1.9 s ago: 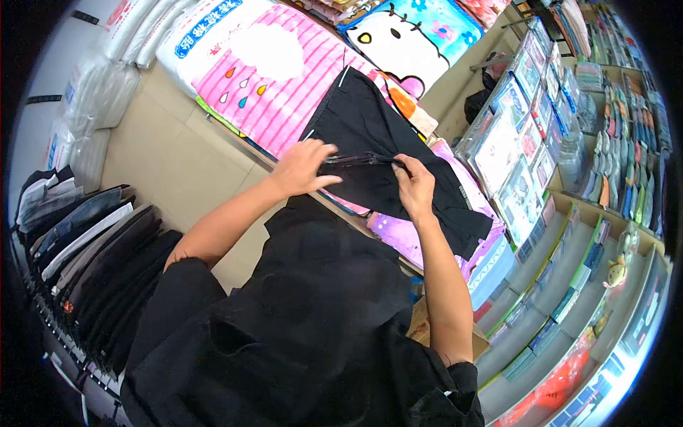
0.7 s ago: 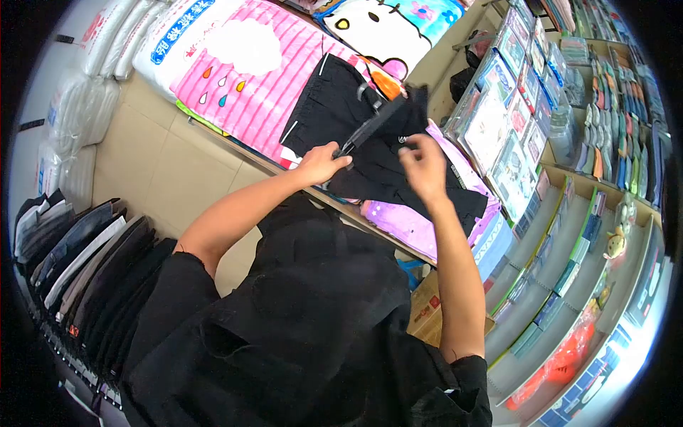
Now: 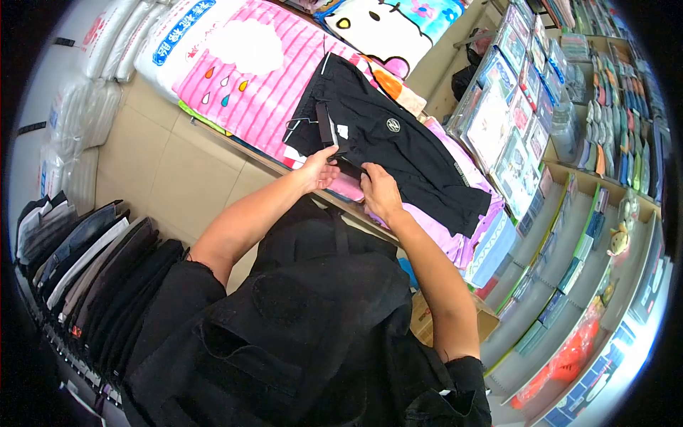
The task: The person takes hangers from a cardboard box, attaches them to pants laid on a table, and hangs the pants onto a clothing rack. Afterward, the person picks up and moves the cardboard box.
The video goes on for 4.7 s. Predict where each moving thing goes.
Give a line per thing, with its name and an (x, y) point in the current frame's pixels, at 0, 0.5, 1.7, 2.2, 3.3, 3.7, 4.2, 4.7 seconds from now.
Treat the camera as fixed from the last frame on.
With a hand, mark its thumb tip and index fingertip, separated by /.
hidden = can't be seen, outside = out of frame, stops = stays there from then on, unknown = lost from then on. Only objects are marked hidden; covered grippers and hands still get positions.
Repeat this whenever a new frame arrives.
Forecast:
black pants with white logo: (400, 155) (403, 152) (401, 151) (406, 149) (448, 237) (444, 344) (393, 423) (367, 425)
black clip hanger: (326, 128) (322, 122) (328, 126) (340, 132) (407, 262) (403, 354) (399, 412) (398, 417)
left hand: (336, 145)/(335, 163) (319, 134)/(322, 159) (338, 137)/(334, 158) (321, 170)/(317, 169) (377, 235)/(389, 230) (399, 350)/(410, 348) (406, 415)/(414, 414) (404, 419)/(411, 417)
right hand: (364, 176)/(364, 166) (364, 167)/(372, 161) (359, 174)/(355, 159) (376, 166)/(379, 160) (446, 316)/(446, 312) (406, 391)/(408, 388) outside outside

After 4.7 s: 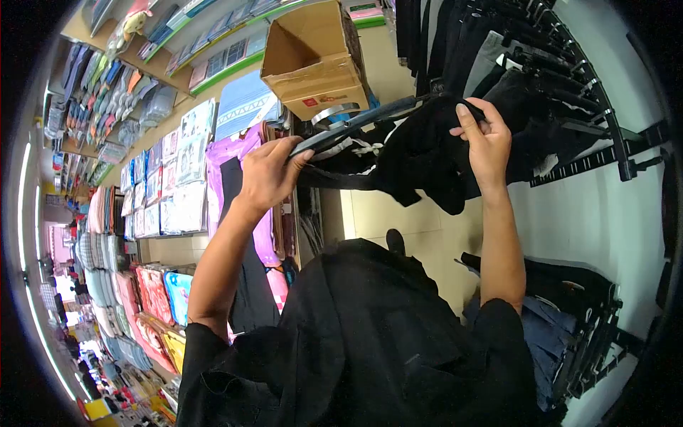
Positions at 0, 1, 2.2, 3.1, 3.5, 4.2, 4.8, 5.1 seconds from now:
black pants with white logo: (422, 160) (418, 164) (514, 187) (526, 178) (526, 178) (526, 178) (526, 178) hidden
black clip hanger: (354, 122) (371, 150) (579, 158) (583, 152) (583, 152) (583, 152) hidden hidden
left hand: (309, 152)/(300, 140) (318, 177)/(310, 165) (292, 211)/(289, 219) (303, 219)/(298, 225) (298, 264)/(295, 267) (276, 244)/(280, 249) (258, 201)/(262, 205) (250, 182)/(254, 186)
right hand: (459, 108)/(461, 101) (357, 177)/(358, 151) (590, 155)/(582, 148) (572, 187)/(568, 185) (446, 240)/(444, 241) (408, 183)/(408, 186) (315, 70)/(317, 73) (303, 61)/(304, 62)

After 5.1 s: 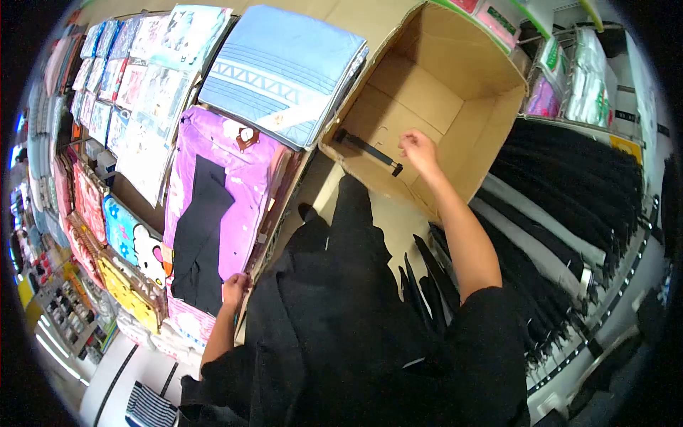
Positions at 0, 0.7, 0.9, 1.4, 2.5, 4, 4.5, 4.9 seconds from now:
black clip hanger: (368, 152) (376, 154) (381, 157) (393, 163) (208, 317) (167, 352) (172, 366) (183, 369)
left hand: (243, 274)/(248, 280) (270, 269)/(275, 277) (274, 270)/(279, 277) (274, 277)/(282, 283) (265, 362)/(267, 359) (181, 371)/(168, 368) (180, 377)/(172, 376) (184, 380)/(181, 379)
right hand: (403, 142)/(401, 139) (378, 159)/(382, 154) (377, 155)/(380, 153) (379, 158)/(392, 154) (213, 314)/(222, 316) (166, 344)/(171, 348) (171, 358)/(175, 362) (177, 358)/(186, 363)

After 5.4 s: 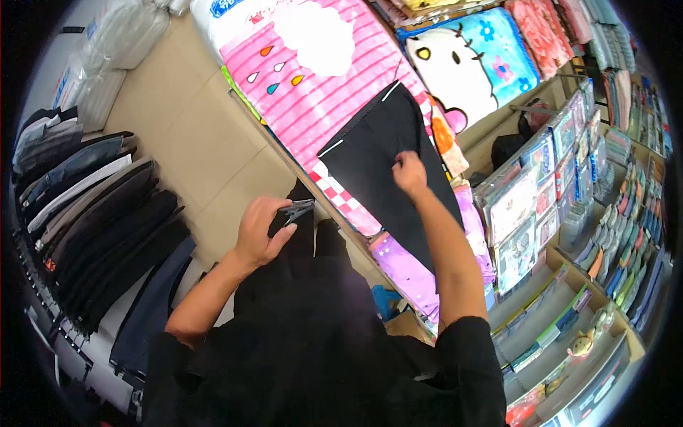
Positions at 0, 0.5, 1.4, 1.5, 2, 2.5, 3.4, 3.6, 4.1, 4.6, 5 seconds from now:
plain black pants: (384, 171) (392, 179) (440, 219) (445, 231) (448, 240) (448, 246) (420, 233) (424, 229) (433, 225) (430, 218) (429, 216)
black clip hanger: (290, 212) (281, 196) (382, 210) (392, 220) (403, 241) (404, 244) (409, 235) (436, 236) (394, 187) (363, 195) (356, 200)
left hand: (292, 226)/(287, 204) (279, 219)/(275, 197) (368, 228)/(366, 210) (377, 232)/(372, 219) (388, 246)/(386, 237) (392, 254)/(393, 237) (351, 226)/(349, 209) (371, 241)/(365, 223) (404, 224)/(394, 229) (375, 208)/(377, 227) (365, 204)/(351, 232)
right hand: (399, 164)/(399, 160) (399, 104)/(415, 91) (416, 216)/(421, 206) (417, 227)/(422, 217) (418, 247)/(422, 235) (421, 252)/(427, 242) (472, 269)/(477, 261) (489, 265)/(516, 258) (389, 257)/(414, 236) (384, 245)/(398, 228) (380, 245)/(393, 231)

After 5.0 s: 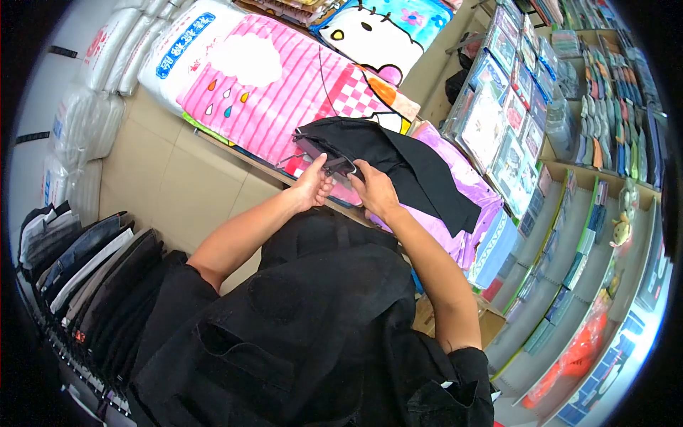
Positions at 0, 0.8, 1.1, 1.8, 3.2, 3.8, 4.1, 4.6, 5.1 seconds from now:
plain black pants: (406, 163) (405, 162) (405, 163) (410, 155) (442, 329) (403, 426) outside outside outside
black clip hanger: (316, 152) (315, 151) (316, 152) (336, 149) (409, 346) outside outside outside outside
left hand: (325, 152)/(324, 180) (326, 155)/(317, 176) (331, 157)/(321, 176) (300, 190)/(295, 183) (387, 311)/(403, 313) (404, 413)/(412, 415) (399, 425)/(405, 426) outside outside
right hand: (351, 178)/(358, 163) (359, 178)/(367, 166) (357, 181)/(363, 169) (386, 173)/(390, 165) (422, 388)/(427, 383) outside outside outside outside

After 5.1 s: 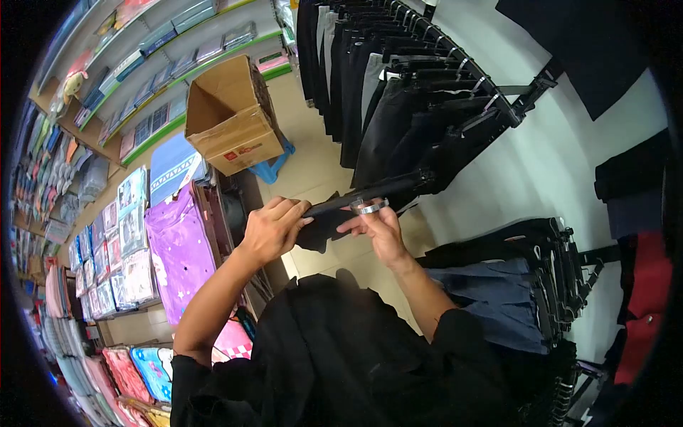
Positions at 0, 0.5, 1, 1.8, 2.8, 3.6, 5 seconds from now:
plain black pants: (336, 219) (334, 228) (315, 228) (294, 209) (240, 221) (214, 220) (434, 230)
black clip hanger: (363, 196) (344, 205) (310, 201) (267, 190) (199, 218) (222, 196) (444, 195)
left hand: (307, 220)/(308, 205) (288, 225)/(289, 211) (261, 211)/(247, 191) (296, 194)/(302, 200) (225, 247)/(235, 237) (252, 205)/(261, 210) (392, 206)/(383, 191)
right hand: (365, 207)/(354, 201) (394, 211)/(402, 195) (363, 205)/(368, 193) (327, 219)/(328, 203) (294, 205)/(296, 209) (282, 228)/(282, 212) (490, 196)/(504, 184)

